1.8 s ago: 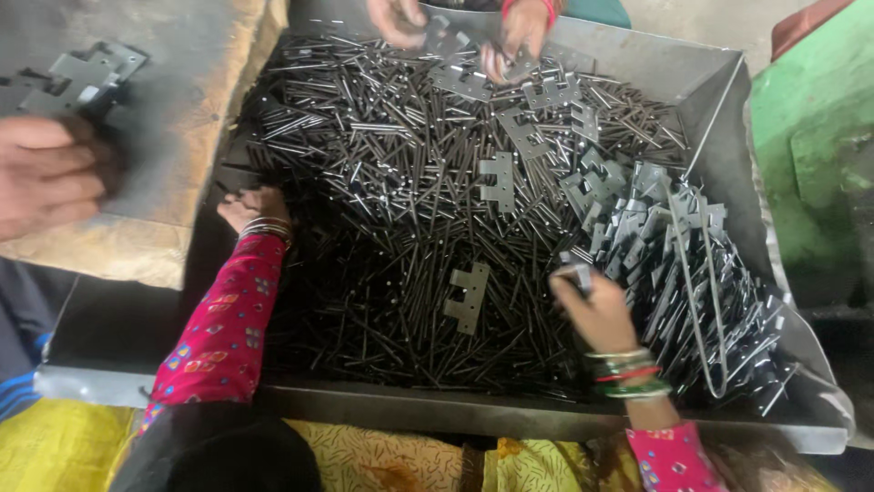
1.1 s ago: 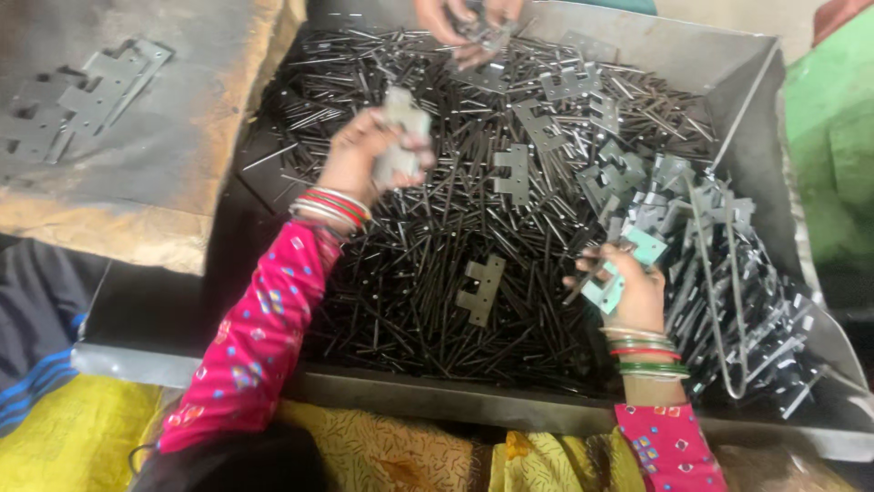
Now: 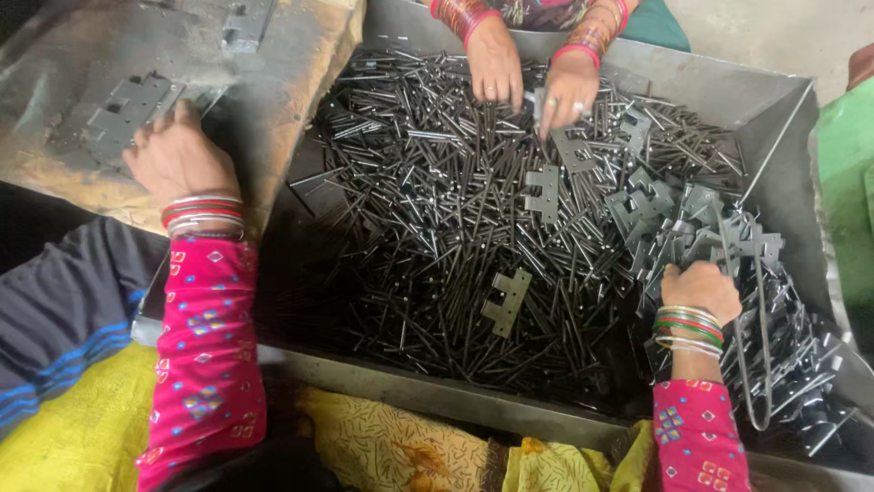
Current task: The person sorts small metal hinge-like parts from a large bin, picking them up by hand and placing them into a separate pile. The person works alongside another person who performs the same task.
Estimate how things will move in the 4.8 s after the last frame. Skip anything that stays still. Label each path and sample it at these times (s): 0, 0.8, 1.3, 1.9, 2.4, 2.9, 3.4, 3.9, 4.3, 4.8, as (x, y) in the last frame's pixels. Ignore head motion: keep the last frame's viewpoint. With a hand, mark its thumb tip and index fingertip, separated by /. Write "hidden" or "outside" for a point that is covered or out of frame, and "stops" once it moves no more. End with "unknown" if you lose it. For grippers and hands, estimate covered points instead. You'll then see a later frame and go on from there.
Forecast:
grey notched hinge plate: (191, 107) (183, 124) (183, 124) (183, 124) hidden hidden hidden hidden hidden hidden
grey notched hinge plate: hidden (660, 274) (518, 243) (634, 270) (462, 190) (334, 153) (187, 111) (187, 111) (187, 111) hidden
grey notched hinge plate: hidden hidden hidden (421, 164) (454, 196) (302, 153) (116, 101) (116, 101) (116, 101) hidden
grey notched hinge plate: hidden hidden hidden hidden hidden hidden (707, 252) (587, 231) (472, 247) (577, 254)
left hand: (204, 125)/(188, 99) (323, 228)/(312, 219) (356, 206)/(350, 214) (420, 161)/(425, 155) (444, 214)/(452, 190) (235, 111)/(202, 75) (328, 232)/(323, 228) (330, 258)/(319, 247) (359, 241)/(360, 223) (435, 182)/(442, 178)
right hand: (666, 267)/(695, 282) (720, 242)/(671, 255) (518, 254)/(532, 246) (666, 235)/(646, 244) (559, 245)/(572, 247) (620, 257)/(646, 264) (714, 241)/(712, 240) (542, 236)/(548, 228) (465, 260)/(483, 255) (570, 228)/(563, 230)

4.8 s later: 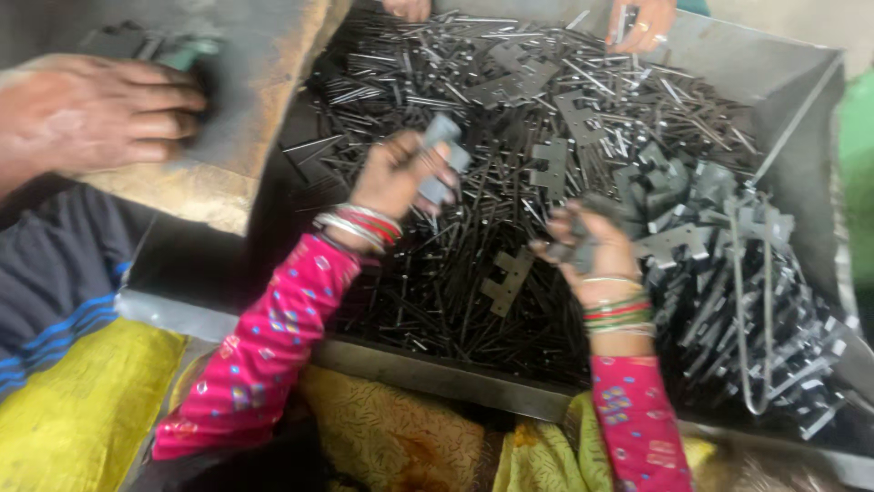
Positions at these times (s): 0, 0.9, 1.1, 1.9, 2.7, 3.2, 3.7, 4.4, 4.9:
grey notched hinge plate: (590, 232) (177, 68) (164, 87) hidden hidden hidden hidden hidden hidden
grey notched hinge plate: (440, 157) (181, 95) (111, 78) (111, 78) hidden hidden hidden hidden hidden
grey notched hinge plate: hidden hidden (654, 224) (584, 235) (648, 257) (474, 220) (197, 79) hidden hidden
grey notched hinge plate: hidden hidden hidden hidden (417, 166) (470, 211) (171, 80) hidden hidden
grey notched hinge plate: hidden hidden hidden hidden hidden hidden hidden (710, 219) (569, 268)
left hand: (443, 156)/(450, 152) (187, 101)/(143, 53) (315, 223)/(315, 225) (314, 268)/(309, 264) (395, 167)/(387, 147) (453, 226)/(458, 205) (200, 119)/(161, 65) (302, 253)/(288, 256) (507, 271)/(513, 228)
right hand: (585, 205)/(576, 207) (676, 233)/(699, 230) (665, 220)/(678, 220) (566, 243)/(574, 245) (640, 226)/(629, 224) (512, 242)/(499, 227) (611, 245)/(633, 247) (779, 221)/(770, 217) (579, 289)/(571, 272)

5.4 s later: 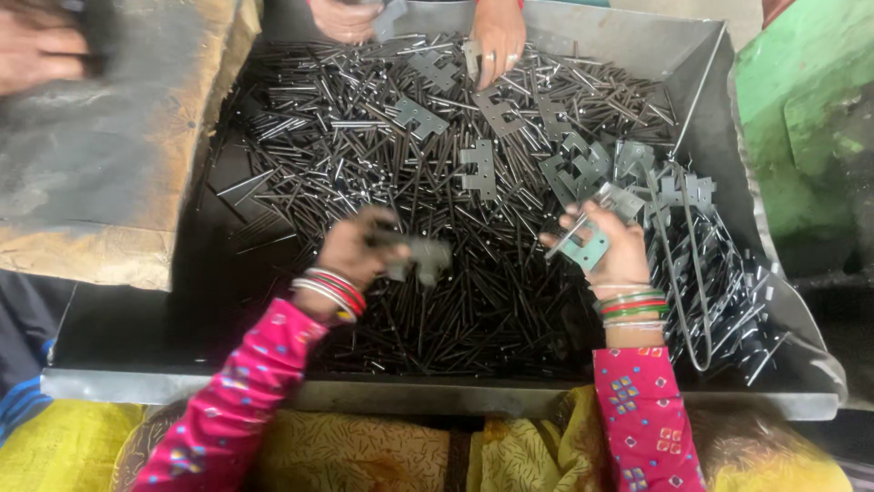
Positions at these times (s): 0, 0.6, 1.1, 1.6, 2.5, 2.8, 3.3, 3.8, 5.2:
grey notched hinge plate: (595, 228) (311, 133) hidden hidden hidden hidden hidden hidden hidden
olive-tinted notched hinge plate: (417, 257) (309, 142) hidden hidden hidden hidden hidden hidden hidden
grey notched hinge plate: (479, 169) (479, 169) (479, 169) (482, 161) (399, 229) (414, 249) (438, 263) (380, 190) hidden
grey notched hinge plate: hidden hidden hidden (667, 211) (531, 246) (637, 214) (449, 258) (395, 181) hidden
left hand: (405, 255)/(400, 229) (271, 201)/(291, 182) unknown
right hand: (579, 214)/(578, 208) (517, 236)/(530, 237) (593, 246)/(615, 248) (695, 192)/(646, 196) (534, 259)/(549, 258) (631, 213)/(625, 210) (462, 264)/(466, 248) (419, 353)/(438, 333) (436, 286)/(453, 292)

